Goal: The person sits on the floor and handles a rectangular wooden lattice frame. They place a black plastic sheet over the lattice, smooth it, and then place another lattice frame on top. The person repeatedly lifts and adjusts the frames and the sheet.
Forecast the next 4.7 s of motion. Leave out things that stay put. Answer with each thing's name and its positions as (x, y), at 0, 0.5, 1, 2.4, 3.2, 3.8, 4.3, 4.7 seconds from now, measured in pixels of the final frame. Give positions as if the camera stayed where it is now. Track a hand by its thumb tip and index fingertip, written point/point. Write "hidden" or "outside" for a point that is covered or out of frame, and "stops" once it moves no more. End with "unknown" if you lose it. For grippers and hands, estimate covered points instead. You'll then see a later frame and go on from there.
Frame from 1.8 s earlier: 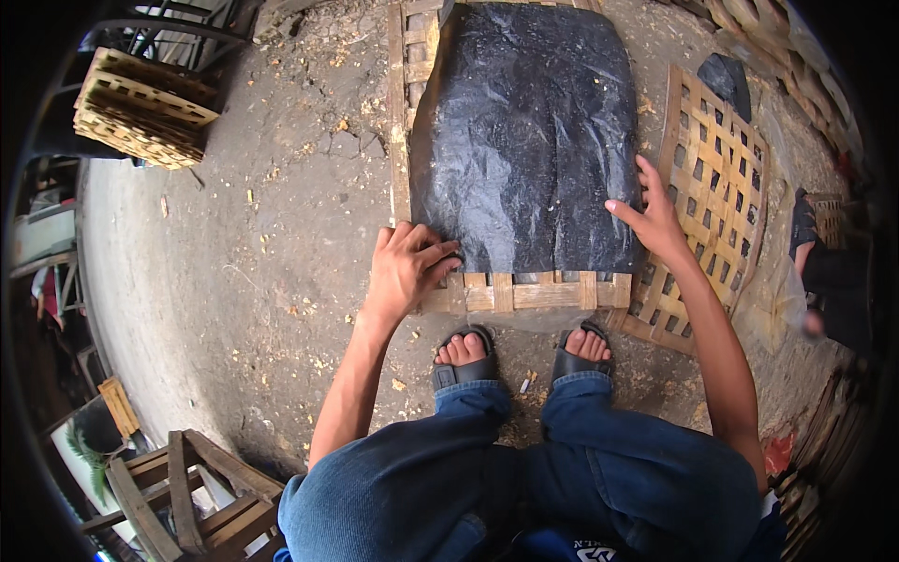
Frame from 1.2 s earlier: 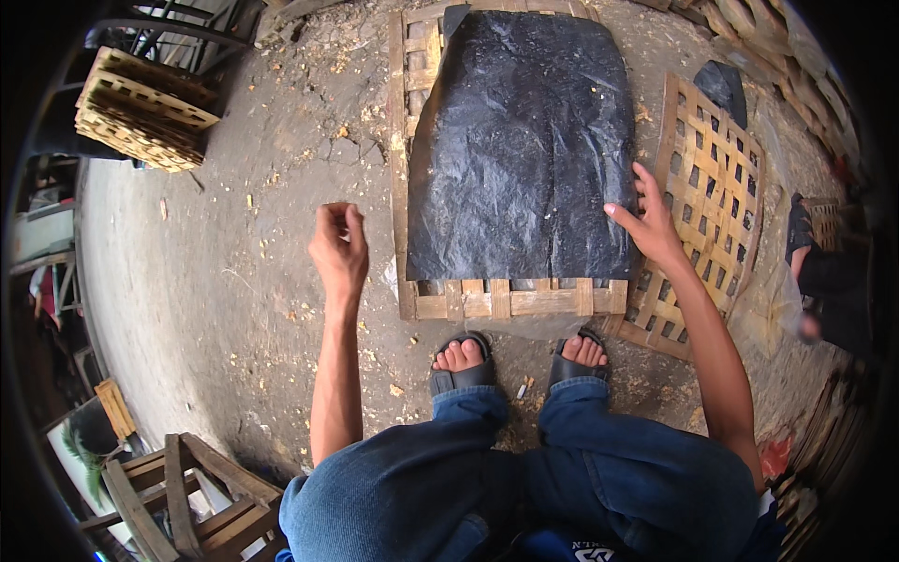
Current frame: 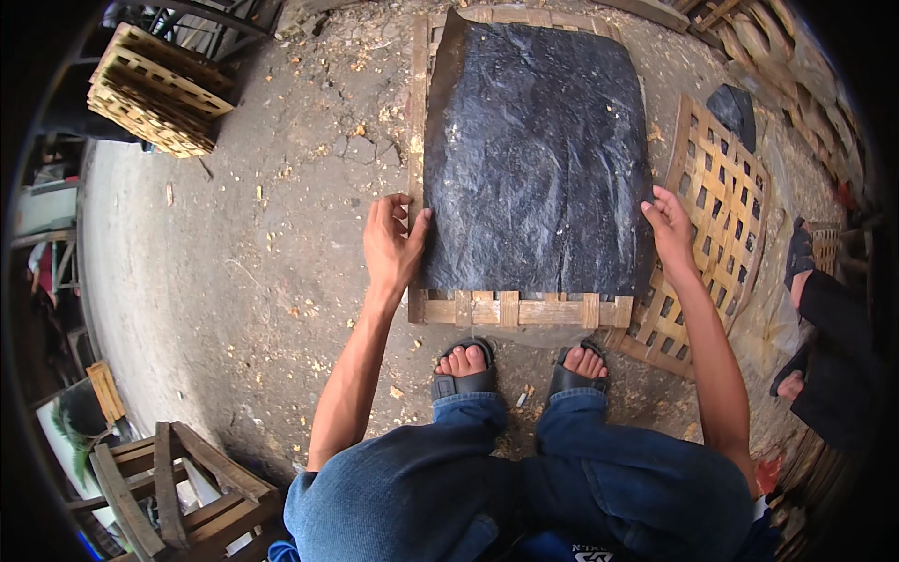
left hand: (428, 213)/(406, 202) (424, 219)/(407, 206) (432, 226)/(409, 207) (414, 227)/(396, 207) (402, 227)/(391, 209) (409, 235)/(391, 208) (415, 250)/(404, 198) (421, 258)/(433, 231)
right hand: (645, 204)/(649, 189) (645, 199)/(644, 189) (641, 204)/(638, 192) (665, 198)/(674, 189) (673, 213)/(698, 205) (646, 221)/(684, 194) (647, 218)/(691, 195) (647, 214)/(679, 181)

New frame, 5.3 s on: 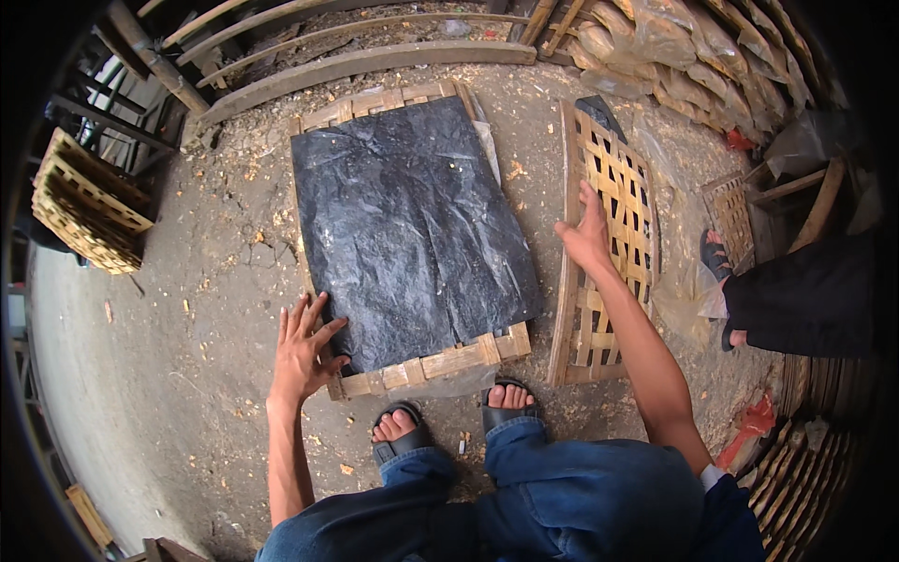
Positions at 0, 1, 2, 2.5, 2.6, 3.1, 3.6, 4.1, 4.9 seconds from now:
black plastic sheet: (412, 230) (408, 233) (416, 224) (430, 207) (437, 201) (523, 139) (523, 139) (523, 139) (510, 157)
woven bamboo lattice frame: (608, 239) (664, 231) (638, 217) (633, 220) (632, 221) (648, 212) (653, 213) (634, 234) (631, 218)
left hand: (342, 364)/(342, 320) (315, 305)/(298, 297) (325, 318)/(338, 304) (312, 310)/(321, 295) (320, 298)/(319, 289) (451, 234)/(465, 191) (352, 288)/(357, 256) (345, 297)/(348, 265) (338, 264)/(331, 245)
right hand: (559, 224)/(586, 182) (702, 179)/(695, 137) (689, 142)/(685, 93) (657, 165)/(652, 116) (653, 165)/(651, 117) (682, 169)/(677, 123) (696, 180)/(706, 157) (658, 191)/(669, 184) (421, 228)/(407, 216)

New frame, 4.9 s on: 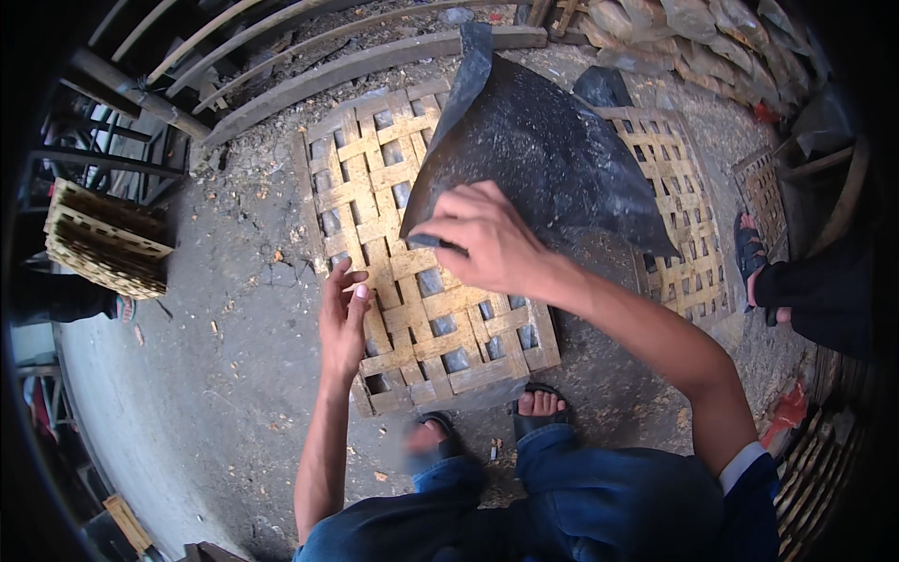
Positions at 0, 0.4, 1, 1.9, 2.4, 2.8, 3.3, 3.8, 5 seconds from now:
black plastic sheet: (534, 155) (499, 242) (477, 274) (451, 262) (438, 249) (439, 250) (443, 235) (435, 233) (434, 241)
left hand: (359, 285)/(351, 263) (414, 317)/(385, 283) (382, 292)/(360, 256) (329, 304)/(303, 279) (334, 326)/(313, 301) (338, 300)/(313, 269) (324, 236)/(328, 210) (321, 228)/(304, 195) (324, 250)/(327, 215)
right hand: (441, 245)/(425, 233) (430, 390)/(414, 374) (587, 229)/(595, 228) (539, 176)/(545, 160) (481, 130)/(485, 111) (487, 140)/(500, 120) (479, 129)/(475, 106) (479, 134)/(481, 103) (432, 401)/(401, 366)

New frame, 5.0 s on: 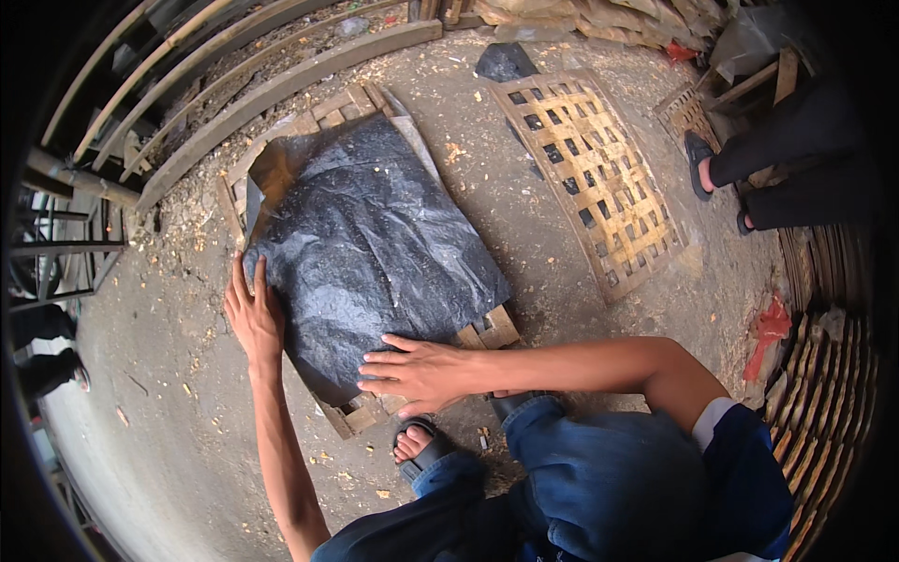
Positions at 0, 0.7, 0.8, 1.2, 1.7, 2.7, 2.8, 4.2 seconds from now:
black plastic sheet: (368, 253) (367, 250) (369, 248) (370, 249) (373, 247) (357, 255) (358, 255) (420, 260)
woven bamboo lattice frame: (593, 176) (587, 174) (591, 172) (595, 173) (597, 141) (549, 185) (549, 188) (469, 204)
left hand: (265, 288)/(259, 254) (258, 295)/(246, 260) (260, 295)/(247, 259) (260, 293)/(249, 259) (264, 293)/(255, 258) (259, 294)/(247, 268) (259, 293)/(246, 267) (403, 169)/(407, 154)
right hand: (404, 408)/(365, 382) (556, 207)/(570, 195) (562, 202)/(573, 192) (555, 203)/(567, 186) (597, 155)/(599, 154) (562, 109)/(552, 132) (557, 111)/(546, 132) (488, 292)/(450, 195)

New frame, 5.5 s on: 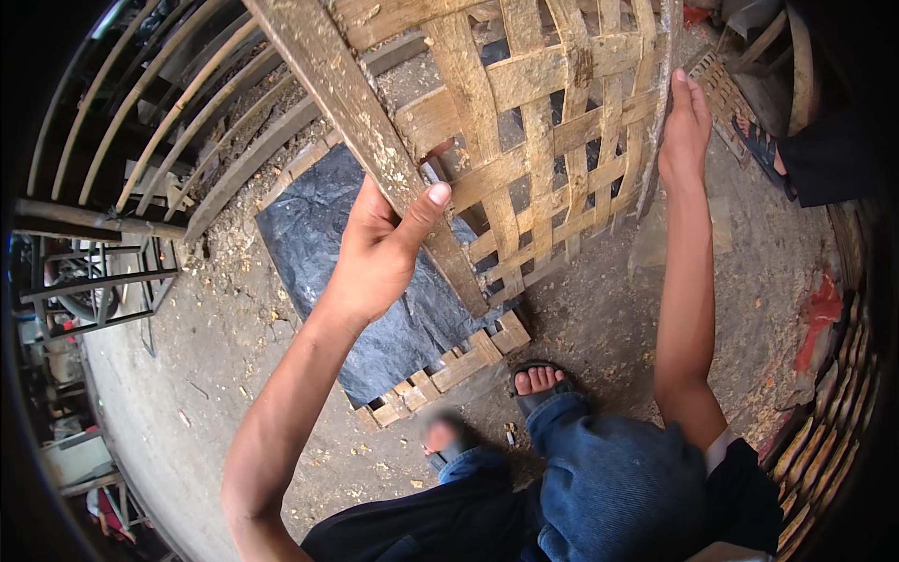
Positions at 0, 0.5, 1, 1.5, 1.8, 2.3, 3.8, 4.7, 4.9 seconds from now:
woven bamboo lattice frame: (527, 119) (533, 126) (531, 147) (537, 160) (568, 180) (569, 200) (495, 254) stops
left hand: (438, 184)/(436, 144) (355, 79)/(403, 60) (456, 152)/(469, 95) (447, 268)/(445, 196) (498, 337)/(486, 256) (539, 362)/(509, 262) (350, 300)/(358, 272) (348, 305)/(357, 288) (352, 306)/(360, 288)
right hand: (676, 74)/(664, 71) (679, 35)/(672, 23) (615, 65)/(611, 50) (562, 327)/(589, 283) (557, 351)/(599, 265) (576, 341)/(616, 257) (626, 245)/(648, 222) (584, 172)/(601, 143) (454, 232)/(450, 182)

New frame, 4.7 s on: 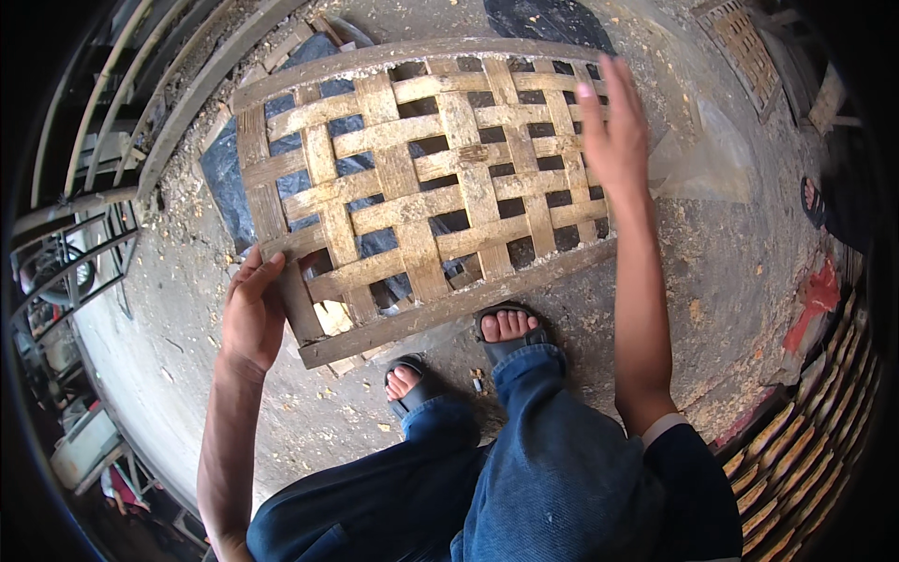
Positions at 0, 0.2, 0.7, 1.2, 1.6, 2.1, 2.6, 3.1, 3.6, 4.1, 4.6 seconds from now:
right hand: (581, 86)/(605, 56) (403, 155)/(400, 93) (569, 74)/(587, 68) (488, 51)/(516, 63) (543, 40)/(548, 41) (515, 59)/(534, 57) (493, 48)/(515, 51) (492, 37)/(496, 42) (622, 47)/(615, 45) (373, 54)/(415, 71) (430, 29)/(438, 35)

